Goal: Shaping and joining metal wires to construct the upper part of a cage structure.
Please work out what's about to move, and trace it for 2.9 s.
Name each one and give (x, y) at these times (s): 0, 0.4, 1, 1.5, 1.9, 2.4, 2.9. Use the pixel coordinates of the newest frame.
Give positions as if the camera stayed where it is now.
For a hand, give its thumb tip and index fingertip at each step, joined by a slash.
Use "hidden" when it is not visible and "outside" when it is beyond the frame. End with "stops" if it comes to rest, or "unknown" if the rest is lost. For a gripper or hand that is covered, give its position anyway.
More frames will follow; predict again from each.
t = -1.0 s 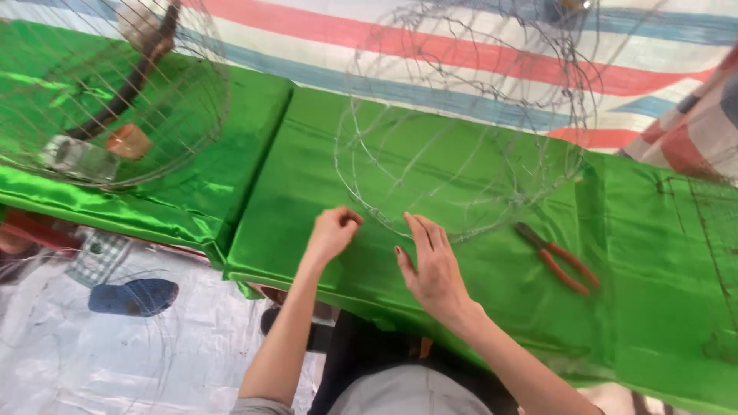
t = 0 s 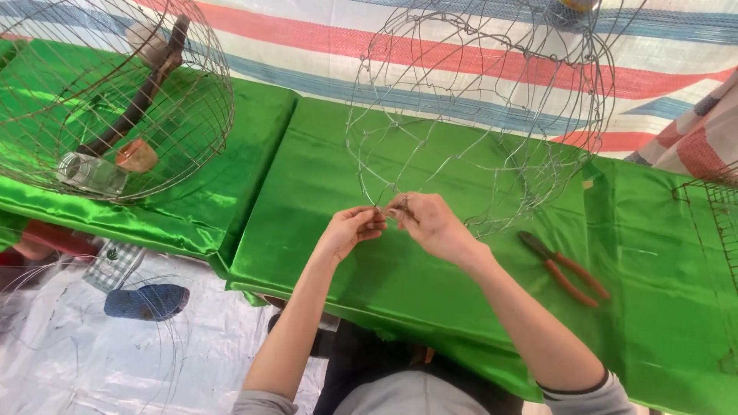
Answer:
right hand: (398, 217)/(390, 218) (395, 213)/(388, 208) (569, 277)/(573, 270) (551, 281)/(573, 271) (552, 285)/(572, 273) (556, 286)/(568, 268) (580, 265)/(568, 254)

